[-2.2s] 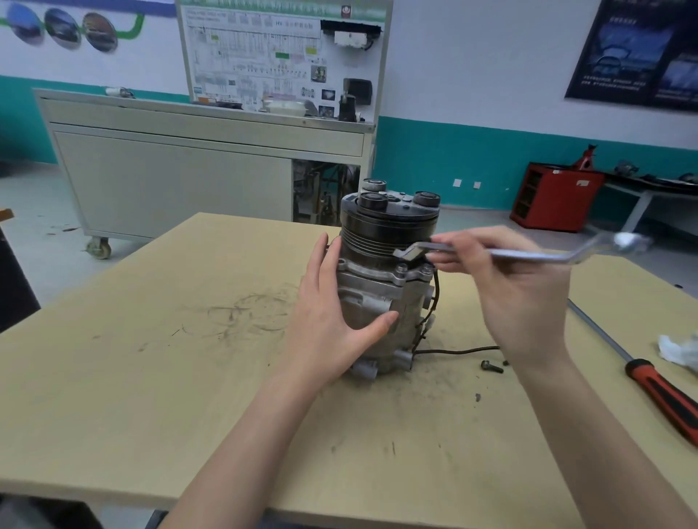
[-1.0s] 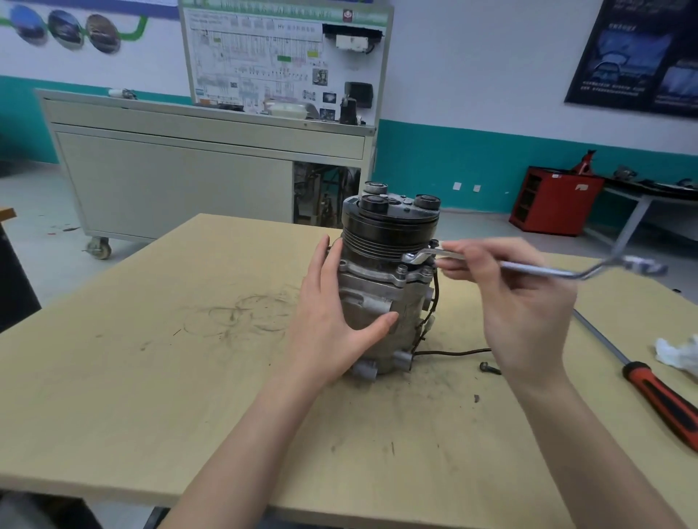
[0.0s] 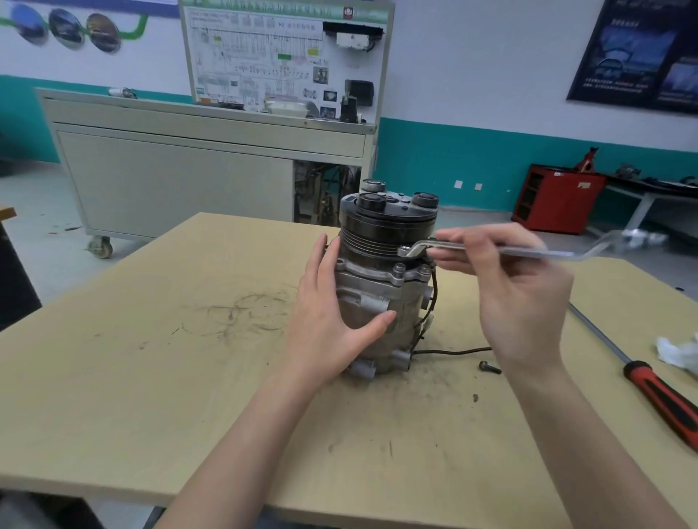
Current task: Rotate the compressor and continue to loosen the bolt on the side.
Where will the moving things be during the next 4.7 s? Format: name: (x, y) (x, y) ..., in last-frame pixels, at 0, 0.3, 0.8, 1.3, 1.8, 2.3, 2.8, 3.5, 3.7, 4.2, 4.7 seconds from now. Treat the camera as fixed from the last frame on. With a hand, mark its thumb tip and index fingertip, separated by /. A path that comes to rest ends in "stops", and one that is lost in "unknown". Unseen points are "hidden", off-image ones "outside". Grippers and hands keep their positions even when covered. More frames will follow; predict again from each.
silver offset ring wrench: (521, 252) (490, 304) (460, 237) (496, 288) (456, 234) (499, 276) (452, 248) (494, 298) (505, 284) (489, 234) (503, 290)
right hand: (474, 223)/(454, 231) (447, 271)/(433, 270) (462, 220)/(443, 233) (456, 259)/(433, 261) (450, 221)/(441, 234) (454, 252)/(441, 250) (454, 234)/(445, 243) (452, 267)/(437, 268) (469, 257)/(452, 261) (493, 213)/(467, 229) (463, 257)/(452, 259)

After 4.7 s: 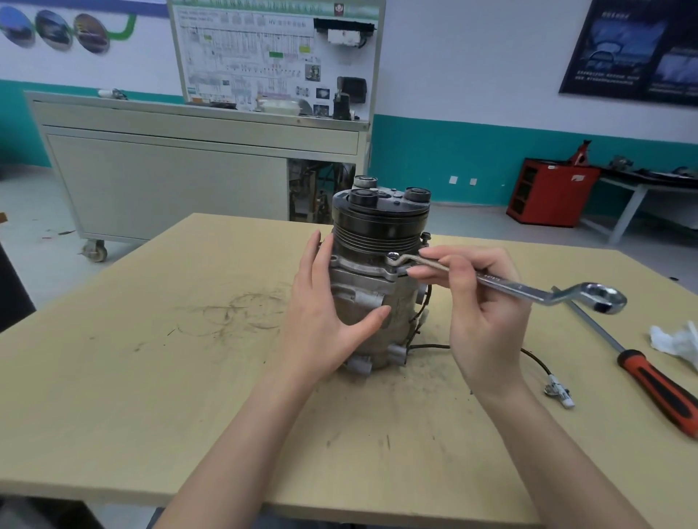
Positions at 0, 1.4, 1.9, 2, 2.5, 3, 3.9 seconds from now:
silver offset ring wrench: (495, 282) (484, 222) (490, 292) (481, 296) (466, 230) (483, 292) (523, 235)
right hand: (455, 251)/(444, 252) (481, 200)/(454, 219) (448, 261)/(428, 261) (441, 263)/(424, 259) (467, 211)/(445, 227) (441, 264)/(427, 254) (486, 210)/(467, 220)

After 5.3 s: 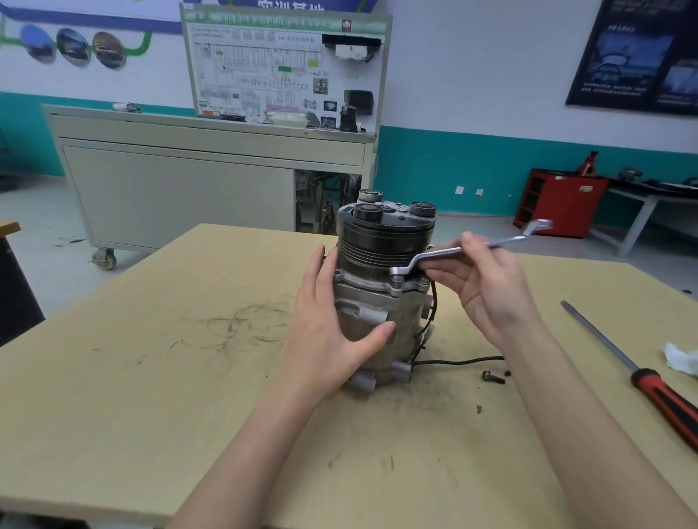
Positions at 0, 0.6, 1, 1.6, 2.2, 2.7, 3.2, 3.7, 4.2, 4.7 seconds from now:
silver offset ring wrench: (471, 249) (501, 286) (491, 257) (490, 299) (452, 245) (496, 303) (451, 238) (486, 318) (458, 241) (496, 304)
right hand: (460, 235)/(446, 247) (458, 259)/(441, 262) (468, 240)/(453, 253) (443, 275)/(432, 275) (448, 234)/(442, 245) (462, 271)/(438, 276) (448, 223)/(439, 236) (450, 288)/(434, 284) (457, 222)/(439, 241) (460, 274)/(440, 279)

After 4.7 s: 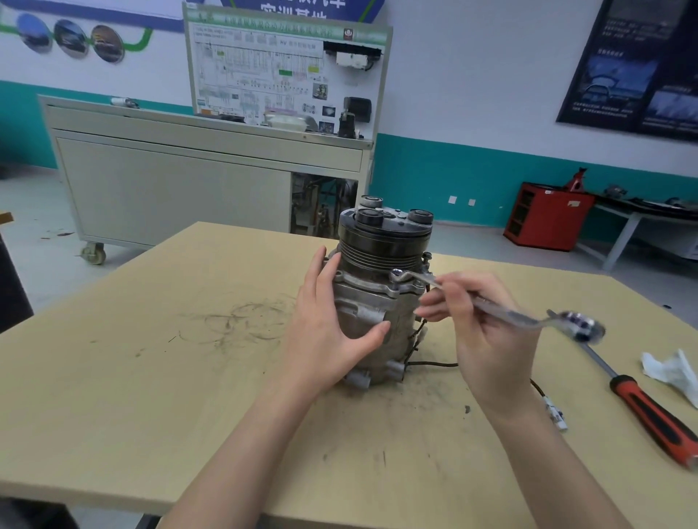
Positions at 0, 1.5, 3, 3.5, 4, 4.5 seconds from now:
silver offset ring wrench: (487, 305) (461, 313) (447, 248) (441, 325) (461, 254) (433, 320)
short dark flange bolt: (396, 278) (378, 279) stops
left hand: (387, 321)/(337, 247) (368, 318)/(334, 244) stops
right hand: (455, 277)/(436, 281) (422, 282)/(407, 288) (447, 230)/(428, 245) (403, 301)/(407, 292) (469, 236)/(435, 251) (401, 292)/(402, 286)

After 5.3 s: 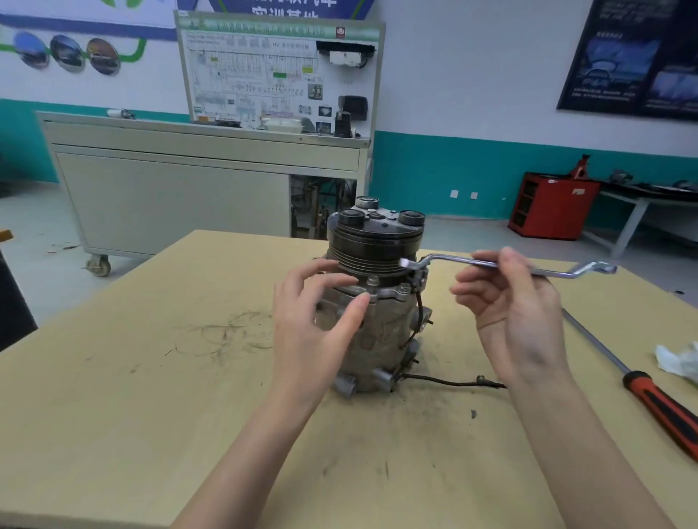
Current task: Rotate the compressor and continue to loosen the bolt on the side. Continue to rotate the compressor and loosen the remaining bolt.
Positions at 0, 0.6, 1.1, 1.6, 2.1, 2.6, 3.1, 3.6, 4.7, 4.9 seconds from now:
silver offset ring wrench: (502, 265) (517, 299) (470, 309) (469, 305) (462, 250) (468, 316) (524, 208) (386, 257) (583, 267) (573, 266)
short dark flange bolt: (373, 282) (374, 282) (374, 278) (374, 282) (372, 282) (371, 282) (530, 372) stops
left hand: (369, 293)/(356, 279) (375, 284)/(374, 281) (385, 286)/(368, 274) (381, 291)/(367, 278) (376, 321)/(318, 244) (373, 322)/(322, 252) (373, 323)/(326, 252) (371, 322)/(330, 254) (358, 319)/(326, 250) (339, 316)/(321, 247)
right hand: (501, 247)/(468, 257) (509, 282)/(482, 293) (426, 282)/(405, 279) (427, 281)/(411, 285) (457, 223)/(427, 250) (423, 289)/(404, 294) (517, 173)/(493, 201) (366, 265)/(389, 279) (616, 228)/(556, 264) (588, 231)/(540, 258)

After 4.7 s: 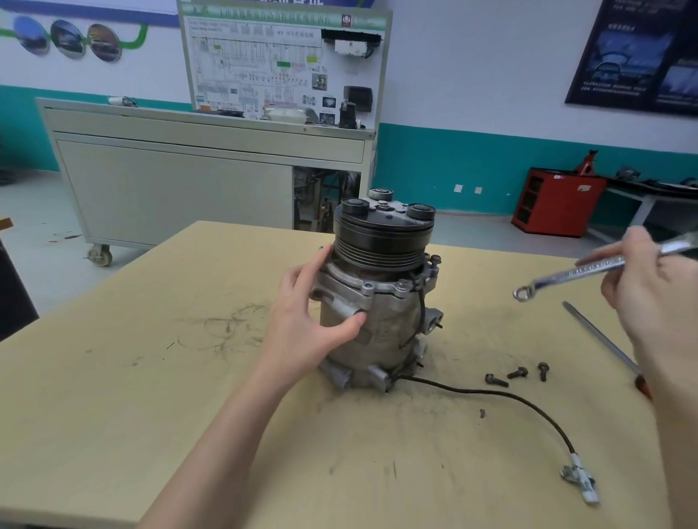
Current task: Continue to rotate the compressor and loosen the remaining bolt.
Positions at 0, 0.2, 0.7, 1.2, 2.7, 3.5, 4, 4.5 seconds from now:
silver offset ring wrench: (605, 265) (598, 264) (481, 335) (495, 296) (473, 329) (482, 275) (471, 346) (456, 251)
left hand: (366, 315)/(334, 243) (346, 312)/(329, 240) (350, 310)/(323, 236) stops
right hand: (643, 225)/(576, 261) (615, 227)/(563, 255) (434, 298)/(418, 287) (466, 279)/(436, 287) (420, 286)/(395, 309) (463, 210)/(397, 270) (428, 291)/(387, 305) (443, 225)/(432, 257)

